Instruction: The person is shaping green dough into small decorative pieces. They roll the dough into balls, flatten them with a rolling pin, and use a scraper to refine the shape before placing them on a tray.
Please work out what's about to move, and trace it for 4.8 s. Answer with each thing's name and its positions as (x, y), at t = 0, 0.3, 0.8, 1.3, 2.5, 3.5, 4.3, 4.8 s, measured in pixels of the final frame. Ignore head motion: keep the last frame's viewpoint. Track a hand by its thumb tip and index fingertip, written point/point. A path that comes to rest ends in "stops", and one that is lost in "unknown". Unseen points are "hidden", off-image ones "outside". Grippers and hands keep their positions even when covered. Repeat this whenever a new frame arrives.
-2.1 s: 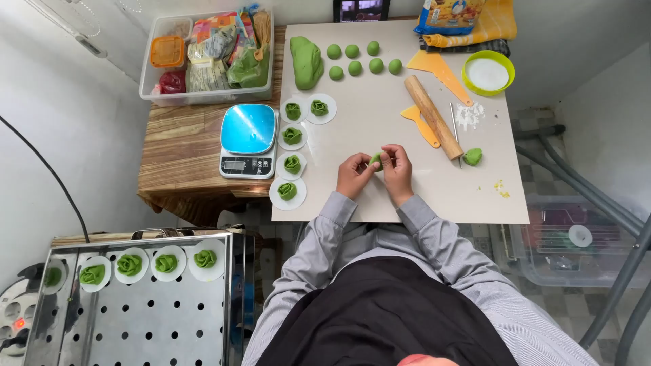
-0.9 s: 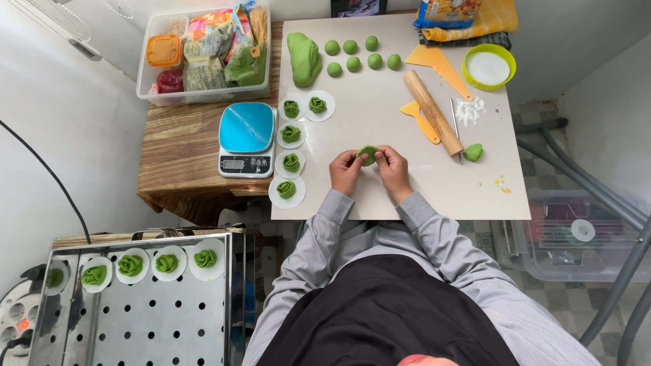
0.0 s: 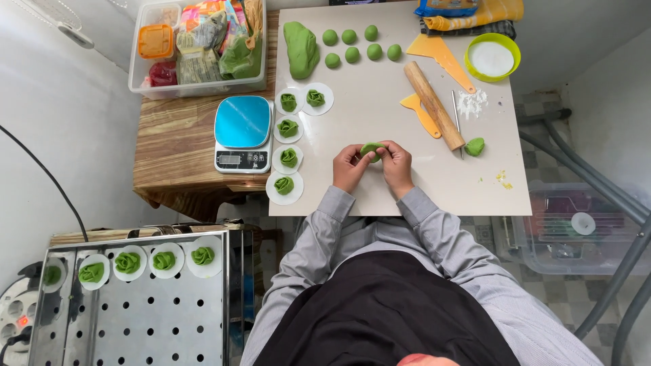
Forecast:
right hand: (378, 146)/(375, 146) (378, 143)/(376, 139) (376, 144)/(372, 138) (376, 145)/(377, 135) (369, 149)/(373, 149) (370, 147)/(372, 144) (365, 150)/(368, 142) (375, 143)/(377, 140)

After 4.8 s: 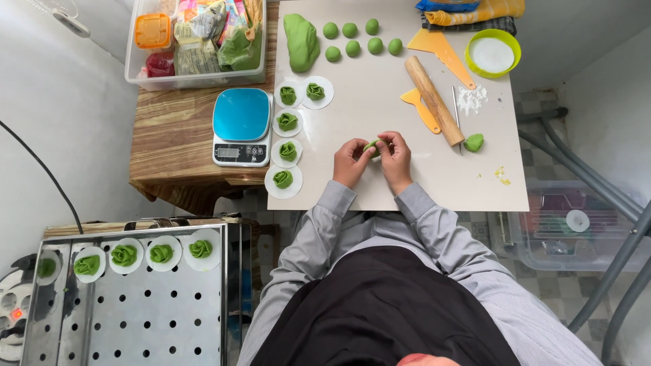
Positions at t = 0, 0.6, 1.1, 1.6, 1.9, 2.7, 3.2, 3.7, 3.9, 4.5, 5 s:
left hand: (374, 148)/(369, 147) (368, 146)/(360, 133) (359, 141)/(359, 142) (368, 149)/(365, 146) (360, 144)/(360, 144) (363, 146)/(362, 145) (372, 150)/(369, 147) (366, 146)/(358, 131) (359, 143)/(360, 144) (372, 151)/(368, 145) (370, 149)/(366, 148)
right hand: (377, 139)/(379, 135) (373, 142)/(374, 142) (364, 146)/(366, 143) (373, 143)/(372, 141) (368, 145)/(369, 137) (375, 143)/(372, 141) (379, 140)/(376, 141) (373, 143)/(373, 146) (367, 145)/(370, 139) (377, 141)/(379, 139) (373, 143)/(375, 146)

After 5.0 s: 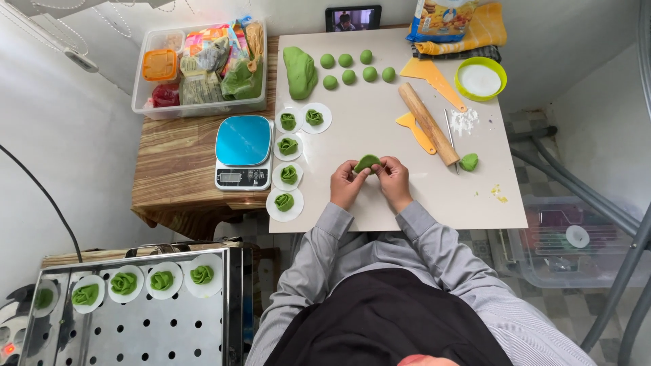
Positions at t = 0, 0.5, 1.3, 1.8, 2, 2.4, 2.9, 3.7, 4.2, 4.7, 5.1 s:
left hand: (369, 170)/(365, 168) (364, 167)/(361, 168) (365, 168)/(362, 167) (364, 165)/(362, 163) (363, 166)/(361, 169) (369, 169)/(363, 157) (365, 168)/(364, 167) (367, 169)/(365, 162) (355, 164)/(357, 163) (369, 173)/(367, 171) (365, 167)/(365, 171)

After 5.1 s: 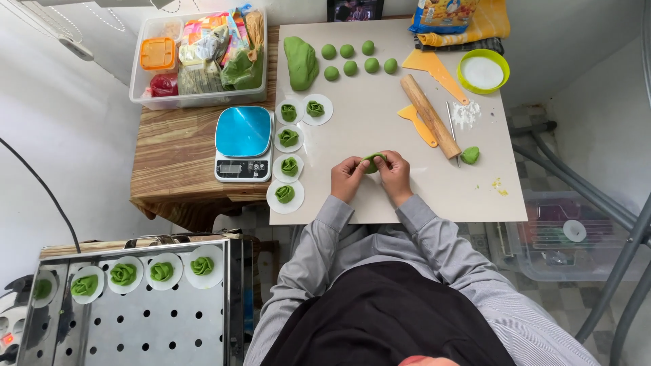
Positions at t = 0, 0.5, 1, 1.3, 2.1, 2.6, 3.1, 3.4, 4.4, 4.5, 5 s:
left hand: (368, 160)/(369, 164) (368, 163)/(365, 155) (366, 165)/(360, 151) (369, 166)/(366, 160) (373, 168)/(369, 166) (366, 166)/(362, 154) (367, 166)/(366, 165) stops
right hand: (375, 155)/(373, 159) (372, 156)/(374, 158) (370, 159)/(371, 157) (368, 160)/(369, 165) (374, 157)/(374, 160) (376, 155)/(375, 157) (368, 159)/(372, 165) (366, 161)/(370, 166) stops

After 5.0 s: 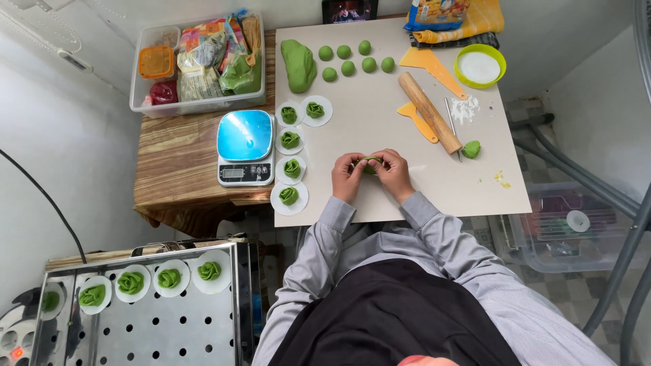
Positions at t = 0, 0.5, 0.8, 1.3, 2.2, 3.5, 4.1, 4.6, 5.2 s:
left hand: (365, 160)/(364, 158) (362, 159)/(366, 152) (361, 161)/(359, 149) (370, 166)/(365, 154) (376, 172)/(371, 164) (370, 163)/(369, 162) (369, 162)/(366, 161) (375, 166)/(370, 155) (382, 170)/(372, 154)
right hand: (366, 160)/(368, 158) (366, 163)/(365, 156) (372, 159)/(372, 153) (371, 158)/(377, 161) (372, 161)/(377, 162) (374, 157)/(375, 160) stops

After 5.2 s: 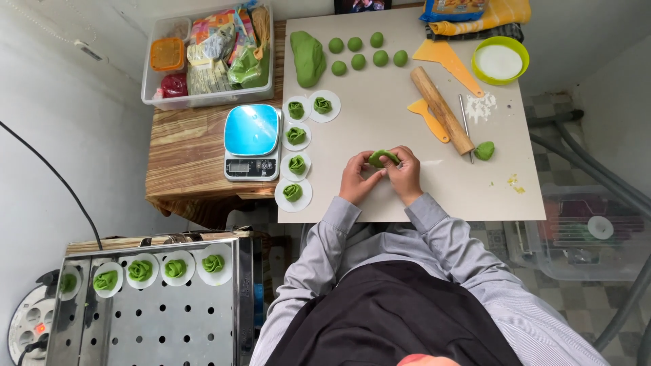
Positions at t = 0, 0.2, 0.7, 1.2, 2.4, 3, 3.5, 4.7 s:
small green dough piece: (382, 159) (384, 159) (384, 160) (406, 147) (373, 166) (372, 165) (368, 164) (366, 166)
left hand: (387, 172)/(377, 154) (381, 170)/(375, 155) (381, 167)/(377, 167) (380, 166)/(374, 148) (366, 158)/(373, 154) (369, 159)/(374, 155) (369, 160)/(371, 152) (364, 159)/(363, 157)
right hand: (380, 155)/(385, 157) (385, 153)/(387, 156) (383, 157)/(384, 149) (413, 141)/(407, 138) (380, 155)/(381, 155) (371, 160)/(375, 161) (373, 156)/(371, 154) (374, 156)/(377, 157)

